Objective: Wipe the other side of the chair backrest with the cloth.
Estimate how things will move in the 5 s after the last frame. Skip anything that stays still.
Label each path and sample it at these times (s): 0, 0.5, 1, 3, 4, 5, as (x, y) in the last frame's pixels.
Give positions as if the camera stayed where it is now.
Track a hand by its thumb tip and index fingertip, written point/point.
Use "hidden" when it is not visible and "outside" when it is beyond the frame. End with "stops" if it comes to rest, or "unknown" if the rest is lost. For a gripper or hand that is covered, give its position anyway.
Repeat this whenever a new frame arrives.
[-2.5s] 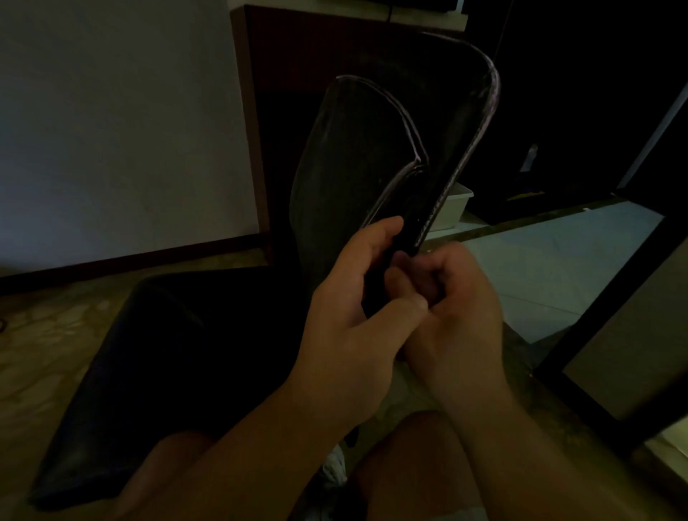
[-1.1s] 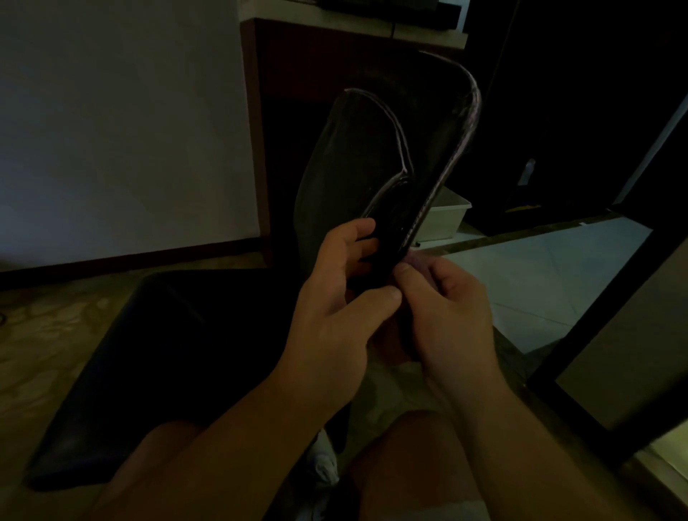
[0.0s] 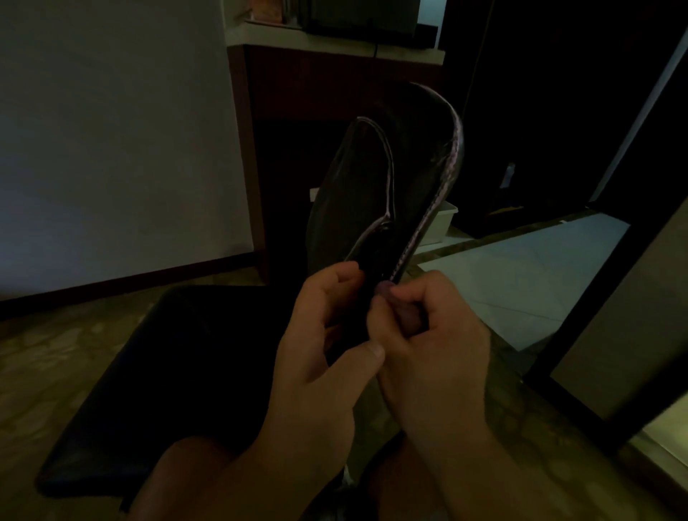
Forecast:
small maroon cloth: (402, 309) (383, 304) (435, 295) (451, 238) (497, 204) (507, 184)
black leather chair: (301, 295) (289, 294) (295, 288) (327, 263) (327, 253) (326, 251)
left hand: (380, 354)/(365, 267) (376, 361)/(374, 271) (383, 351)/(357, 250) (415, 305)/(406, 218) (441, 260)/(446, 174) (442, 254)/(438, 174)
right hand: (374, 297)/(382, 304) (359, 286)/(364, 293) (400, 278)/(413, 286) (417, 226)/(432, 223) (460, 190)/(476, 192) (477, 164)/(491, 179)

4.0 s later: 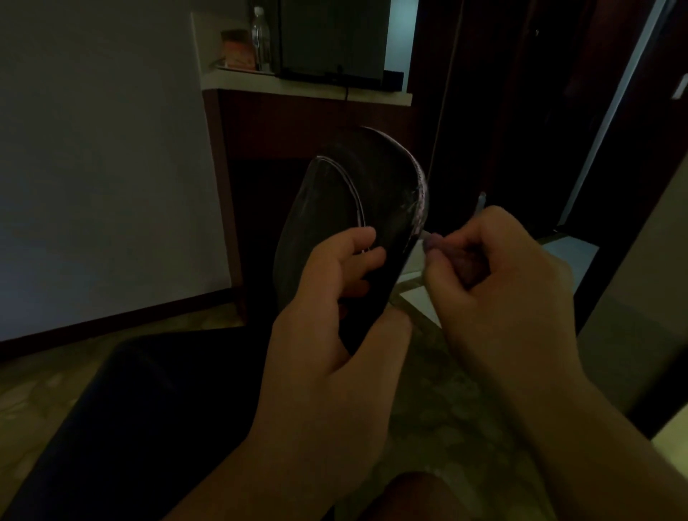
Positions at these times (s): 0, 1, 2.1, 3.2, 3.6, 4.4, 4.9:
small maroon cloth: (458, 261) (466, 240) (457, 209) (433, 301) (404, 301) (335, 394) (329, 391)
black leather chair: (274, 328) (275, 323) (280, 313) (293, 322) (267, 326) (263, 316) (266, 337)
left hand: (402, 327)/(399, 237) (403, 319)/(393, 234) (420, 294)/(411, 226) (444, 321)/(427, 224) (359, 323)/(347, 265) (293, 360)/(289, 332) (270, 428)/(283, 369)
right hand: (419, 246)/(436, 249) (435, 219)/(450, 234) (426, 186)/(430, 211) (402, 296)/(409, 295) (386, 289)/(399, 302) (339, 354)/(339, 361) (334, 375)/(328, 378)

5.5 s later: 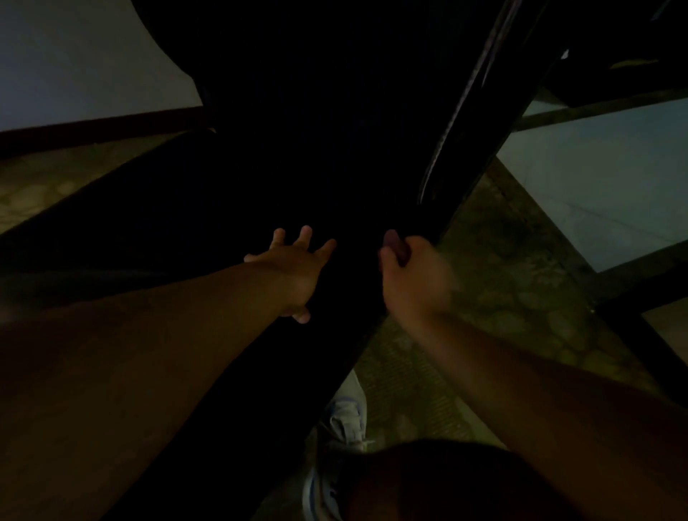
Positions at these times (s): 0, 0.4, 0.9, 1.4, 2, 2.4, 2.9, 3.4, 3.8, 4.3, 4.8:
small maroon cloth: (397, 247) (394, 262) (397, 247) (386, 238) (396, 230) (376, 224) (396, 223) (390, 216) (380, 211) stops
black leather chair: (306, 193) (305, 199) (302, 199) (298, 198) (300, 192) (298, 190) (298, 186) (296, 181) (293, 180) stops
left hand: (295, 317)/(329, 236) (300, 317)/(333, 234) (300, 319)/(335, 238) (304, 316)/(334, 237) (302, 313)/(333, 233) (304, 313)/(333, 232) (306, 310)/(334, 229) (308, 305)/(332, 223) (308, 305)/(332, 223) (309, 303)/(333, 223) (310, 303)/(338, 226)
right hand: (389, 247)/(392, 254) (408, 231)/(389, 244) (414, 213)/(395, 216) (407, 209)/(393, 210) (411, 201)/(396, 203) (397, 194)/(383, 200) (412, 196)/(401, 195) (407, 189)/(396, 189) (398, 180)/(383, 180) stops

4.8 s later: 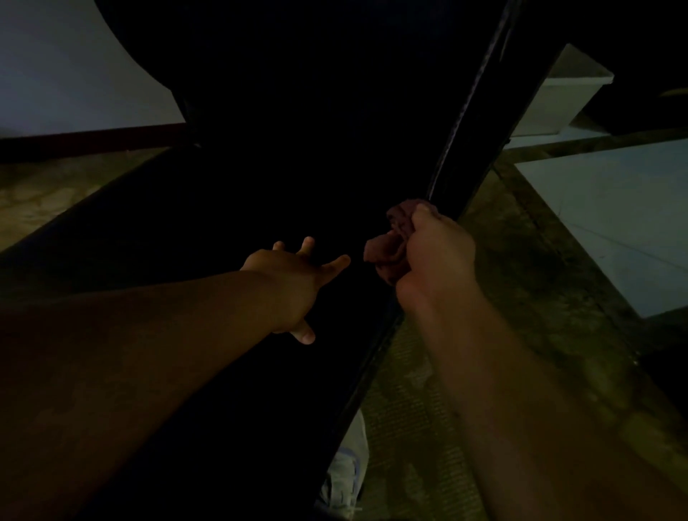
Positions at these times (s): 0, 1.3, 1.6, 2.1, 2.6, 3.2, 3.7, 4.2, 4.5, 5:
small maroon cloth: (391, 241) (397, 238) (392, 235) (393, 232) (400, 229) (406, 225) (413, 251) (412, 329) (404, 423) outside
black leather chair: (301, 199) (303, 199) (303, 198) (301, 197) (303, 197) (303, 196) (311, 199) (332, 207) (327, 243) (281, 370)
left hand: (310, 339)/(349, 254) (309, 338)/(349, 252) (311, 340)/(351, 253) (309, 338)/(347, 253) (310, 339)/(348, 254) (310, 338)/(349, 253) (303, 348)/(349, 269) (284, 367)/(345, 309) (342, 394)/(338, 360) outside/(317, 500)
right hand: (419, 210)/(400, 207) (422, 210)/(409, 208) (418, 202)/(402, 202) (412, 197)/(398, 203) (418, 189)/(406, 199) (422, 183)/(413, 189) (419, 207)/(402, 213) (427, 281)/(401, 284) (416, 371)/(391, 374) outside

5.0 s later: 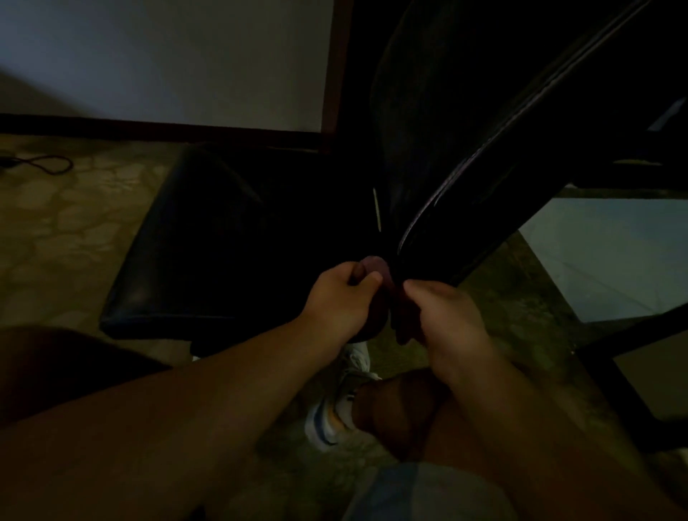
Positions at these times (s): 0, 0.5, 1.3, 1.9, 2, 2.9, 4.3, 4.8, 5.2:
small maroon cloth: (384, 290) (368, 250) (396, 243) (399, 246) (386, 234) (414, 248) (393, 220) (401, 241) (396, 258)
black leather chair: (376, 204) (374, 196) (371, 191) (369, 188) (369, 187) (371, 185) (374, 186) (377, 186) (381, 197)
left hand: (375, 268)/(377, 269) (367, 240)/(373, 254) (402, 239)/(404, 251) (405, 243)/(401, 256) (393, 232)/(395, 242) (415, 241)/(418, 260) (396, 212)/(397, 236) (405, 234)/(406, 253) (399, 248)/(395, 272)
right hand: (404, 282)/(394, 286) (415, 286)/(405, 283) (419, 259)/(431, 256) (417, 260)/(429, 255) (417, 267)/(430, 254) (417, 253)/(429, 254) (417, 263)/(430, 258) (415, 259)/(424, 258) (425, 294)/(423, 278)

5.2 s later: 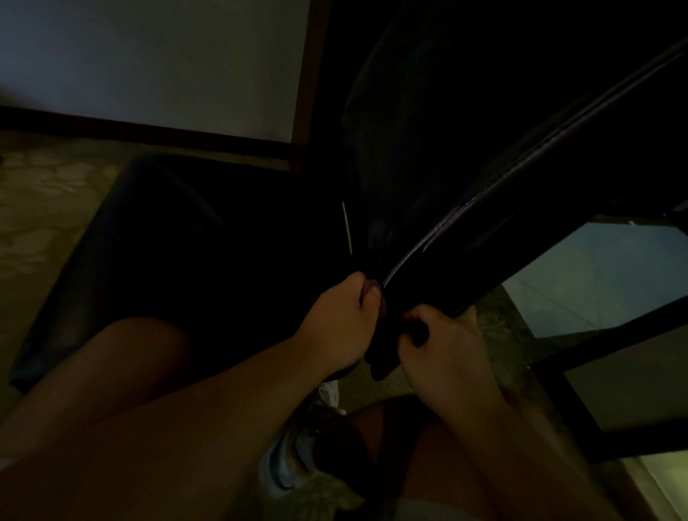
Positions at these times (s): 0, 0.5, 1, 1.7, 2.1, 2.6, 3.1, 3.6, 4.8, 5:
small maroon cloth: (372, 290) (350, 301) (356, 282) (355, 278) (358, 282) (360, 283) (358, 278) (368, 282) (362, 261) (370, 275)
black leather chair: (357, 226) (348, 236) (341, 225) (345, 223) stops
left hand: (375, 280)/(371, 305) (357, 289)/(349, 314) (357, 272)/(359, 289) (357, 273)/(354, 296) (362, 276)/(355, 299) (362, 275)/(353, 301) (361, 272)/(356, 296) (372, 275)/(361, 303) (368, 258)/(361, 282) (375, 273)/(364, 298)
right hand: (401, 328)/(399, 310) (408, 329)/(419, 315) (408, 308)/(432, 300) (411, 307)/(431, 299) stops

